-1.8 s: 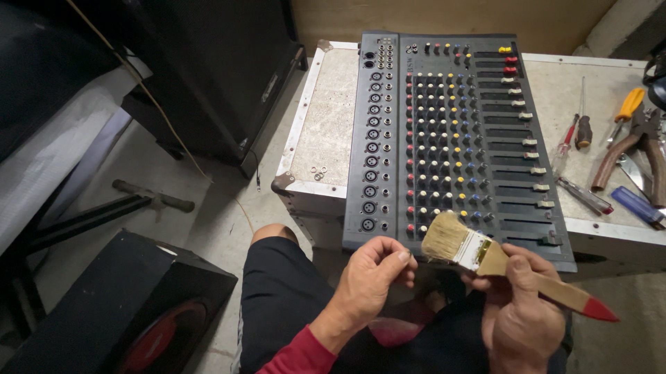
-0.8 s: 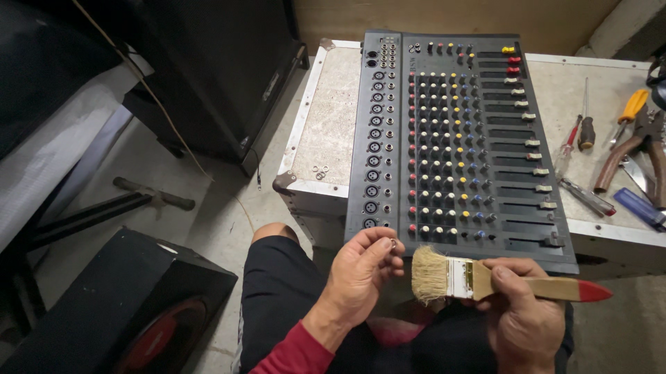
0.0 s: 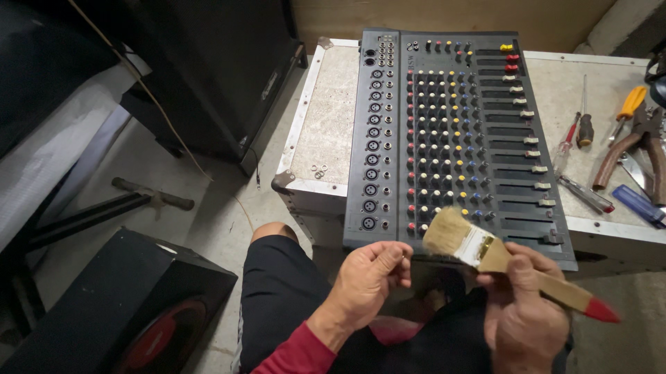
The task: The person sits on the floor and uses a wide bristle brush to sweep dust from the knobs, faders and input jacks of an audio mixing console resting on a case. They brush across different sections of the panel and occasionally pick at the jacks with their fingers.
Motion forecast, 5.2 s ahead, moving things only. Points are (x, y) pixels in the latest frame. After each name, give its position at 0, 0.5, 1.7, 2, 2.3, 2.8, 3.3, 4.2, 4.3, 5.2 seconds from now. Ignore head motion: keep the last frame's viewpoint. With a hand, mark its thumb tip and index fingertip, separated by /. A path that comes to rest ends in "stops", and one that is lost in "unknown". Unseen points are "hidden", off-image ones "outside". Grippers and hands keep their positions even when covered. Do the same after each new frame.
wide wooden paintbrush with red tip: (499, 259) (494, 259) (470, 280) (481, 283) (492, 281) (474, 287) (481, 284) (468, 287) (474, 285) (479, 284)
left hand: (394, 247)/(408, 253) (392, 245)/(406, 252) (394, 248)/(403, 242) (392, 244)/(402, 239) (394, 246)/(407, 244) (393, 246)/(401, 239) stops
right hand: (523, 262)/(517, 255) (520, 260)/(509, 247) (460, 272)/(457, 259) (472, 272)/(468, 262) (488, 268)/(483, 255) (462, 276)/(457, 268) (471, 273)/(465, 265) (451, 276)/(447, 265) (462, 274)/(459, 266) (467, 273)/(463, 263)

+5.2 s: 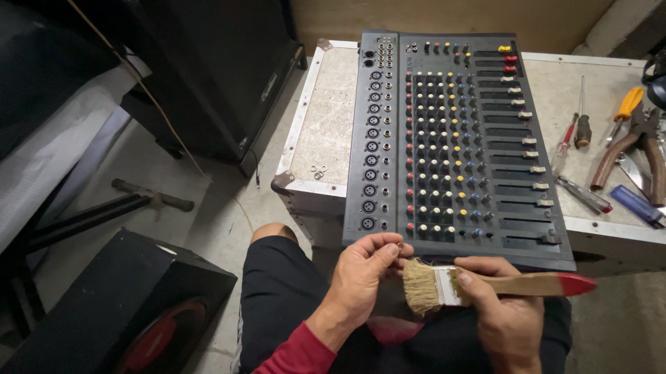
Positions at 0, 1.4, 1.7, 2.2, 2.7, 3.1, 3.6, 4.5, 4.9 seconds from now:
wide wooden paintbrush with red tip: (478, 285) (474, 284) (483, 288) (490, 286) (482, 276) (496, 275) (488, 283) (475, 278) (477, 277)
left hand: (393, 246)/(401, 240) (398, 252)/(401, 246) (396, 251)/(399, 241) (394, 249)/(396, 246) (403, 257)/(409, 251) (401, 258)/(405, 252) (397, 254)/(404, 250) (374, 257)/(377, 254) (355, 244)/(359, 243)
right hand: (466, 273)/(462, 264) (462, 277)/(462, 263) (470, 274)/(467, 263) (479, 269)/(476, 262) (470, 270)/(472, 257) (487, 263)/(483, 253) (484, 271)/(476, 261) (455, 264)/(454, 241) (459, 263)/(461, 242)

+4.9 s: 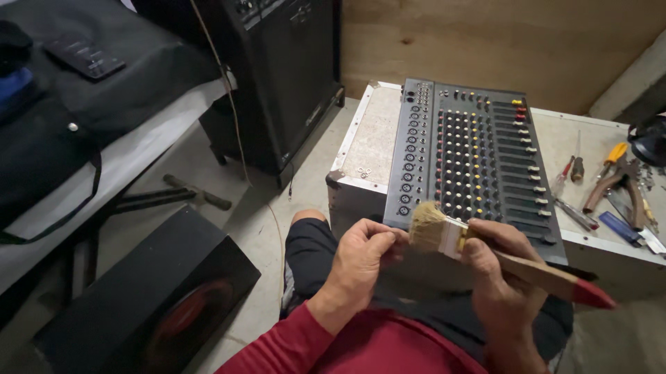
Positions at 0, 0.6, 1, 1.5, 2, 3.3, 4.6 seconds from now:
wide wooden paintbrush with red tip: (487, 251) (510, 238) (502, 238) (465, 260) (465, 260) (477, 251) (500, 244)
right hand: (474, 240)/(476, 226) (531, 227)/(504, 203) (499, 235)/(488, 208) (443, 258)/(438, 239) (441, 257)/(436, 239) (449, 248)/(453, 226) (481, 236)/(480, 215)

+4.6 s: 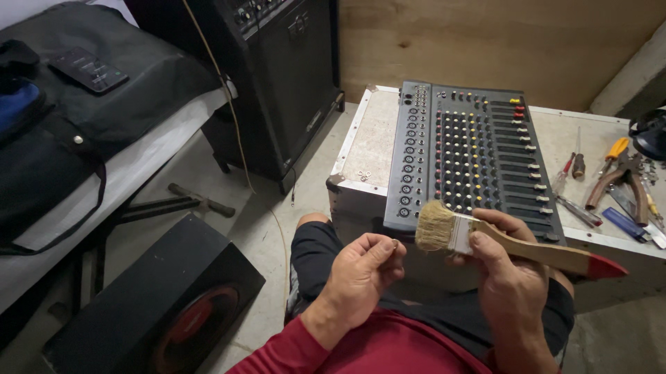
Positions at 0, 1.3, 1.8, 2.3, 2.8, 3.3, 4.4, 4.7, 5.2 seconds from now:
wide wooden paintbrush with red tip: (499, 242) (474, 254) (489, 252) (482, 254) (488, 254) (471, 261) (502, 241) (503, 242) (471, 259)
left hand: (384, 243)/(390, 245) (382, 241)/(393, 235) (381, 243)/(392, 239) (378, 241)/(389, 237) (381, 243)/(390, 237) (387, 247)/(398, 245) (391, 251)/(401, 247) (387, 245)/(398, 247) (390, 251)/(402, 254)
right hand: (480, 235)/(479, 214) (454, 250)/(449, 234) (469, 246)/(465, 230) (459, 254)/(453, 240) (465, 250)/(462, 234) (453, 260)/(443, 245) (483, 232)/(480, 215) (483, 234)/(480, 217) (450, 253)/(442, 245)

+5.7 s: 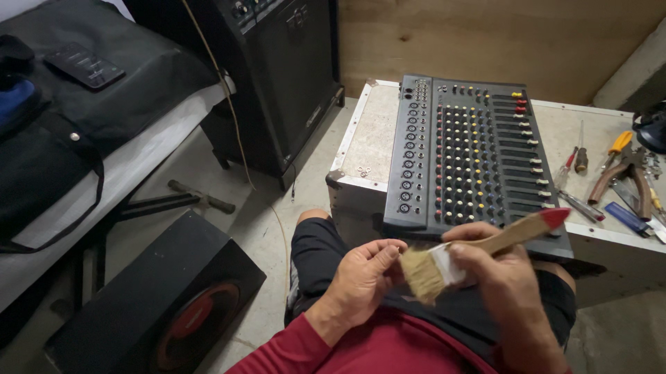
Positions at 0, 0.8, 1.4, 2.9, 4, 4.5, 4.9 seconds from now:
wide wooden paintbrush with red tip: (475, 255) (501, 237) (474, 252) (486, 241) (468, 256) (494, 240) (493, 240)
right hand: (455, 245)/(448, 237) (483, 223)/(480, 212) (454, 244)/(447, 239) (464, 236)/(462, 225) (449, 252)/(441, 243) (467, 233)/(471, 218) (465, 233)/(467, 218)

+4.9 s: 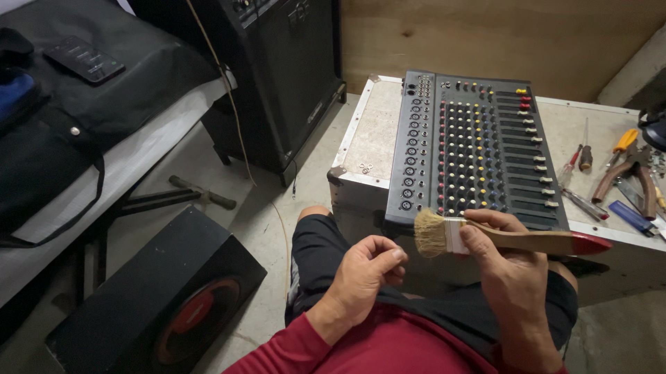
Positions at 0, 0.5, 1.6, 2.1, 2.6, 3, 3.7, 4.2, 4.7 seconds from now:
wide wooden paintbrush with red tip: (495, 238) (488, 239) (481, 240) (485, 241) (485, 242) (467, 251) (472, 249) (490, 237) (491, 238)
left hand: (396, 252)/(397, 252) (397, 251)/(393, 243) (397, 256)/(397, 246) (392, 249)/(394, 245) (390, 249)/(394, 241) (391, 248)/(392, 237) (392, 249)/(397, 246) stops
right hand: (468, 231)/(469, 216) (464, 235)/(463, 222) (456, 238)/(457, 224) (458, 236)/(458, 223) (458, 236)/(459, 222) (448, 250)/(442, 239) (450, 246)/(445, 234) (463, 230)/(465, 217) (465, 230)/(466, 218)

